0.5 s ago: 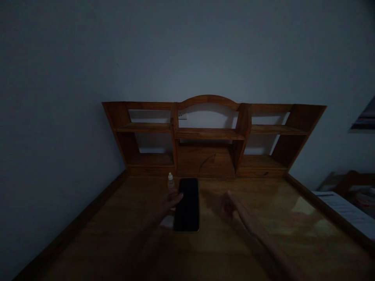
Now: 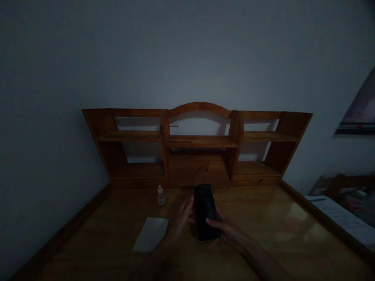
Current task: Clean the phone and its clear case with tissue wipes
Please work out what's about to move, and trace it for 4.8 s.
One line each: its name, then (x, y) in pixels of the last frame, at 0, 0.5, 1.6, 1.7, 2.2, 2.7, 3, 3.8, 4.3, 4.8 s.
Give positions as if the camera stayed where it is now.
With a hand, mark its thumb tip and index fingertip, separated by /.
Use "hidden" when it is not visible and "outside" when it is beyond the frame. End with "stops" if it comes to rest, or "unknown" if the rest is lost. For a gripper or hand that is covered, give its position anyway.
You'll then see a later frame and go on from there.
black smartphone: (206, 212) (204, 218) (203, 223) (204, 223) (204, 221) (202, 227) (202, 235) (201, 236) (207, 221) (207, 223)
clear phone case: (206, 212) (204, 218) (203, 223) (204, 223) (204, 221) (202, 227) (202, 235) (201, 236) (207, 221) (207, 223)
left hand: (193, 197)/(197, 200) (188, 195)/(196, 203) (188, 197)/(197, 204) (188, 197)/(197, 204) (188, 195)/(197, 202) (194, 196)/(195, 202) (193, 197)/(193, 207) (190, 196)/(191, 211) (189, 194)/(196, 202) (190, 197)/(194, 196)
right hand: (209, 221)/(205, 202) (203, 227)/(203, 205) (205, 235)/(202, 209) (206, 235)/(202, 209) (206, 232)/(203, 207) (204, 235)/(199, 215) (204, 243)/(197, 219) (203, 246)/(195, 222) (209, 225)/(204, 213) (208, 228)/(203, 214)

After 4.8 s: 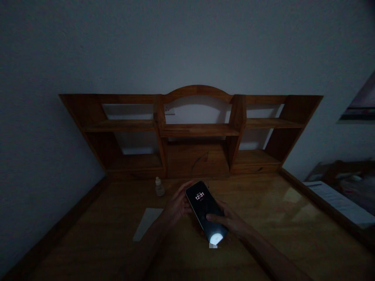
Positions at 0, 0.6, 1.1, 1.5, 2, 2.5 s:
black smartphone: (207, 213) (208, 216) (210, 221) (207, 225) (205, 228) (203, 233)
clear phone case: (207, 213) (208, 216) (209, 221) (207, 225) (204, 228) (202, 233)
left hand: (190, 188)/(193, 187) (193, 192)/(195, 191) (195, 194)/(198, 195) (194, 195)/(197, 197) (193, 201)/(197, 198) (192, 203)/(196, 200)
right hand: (208, 218)/(203, 204) (208, 211)/(209, 187) (210, 210)/(208, 189) (212, 214)/(208, 193) (212, 213)/(208, 195) (207, 217)/(203, 199)

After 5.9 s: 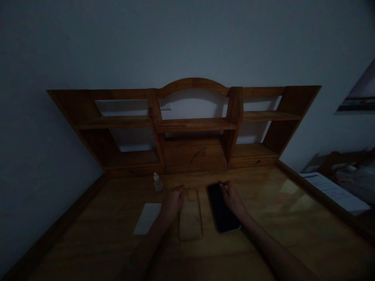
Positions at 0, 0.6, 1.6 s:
right hand: (222, 185)/(221, 186) (222, 187)/(223, 182) (226, 191)/(223, 180)

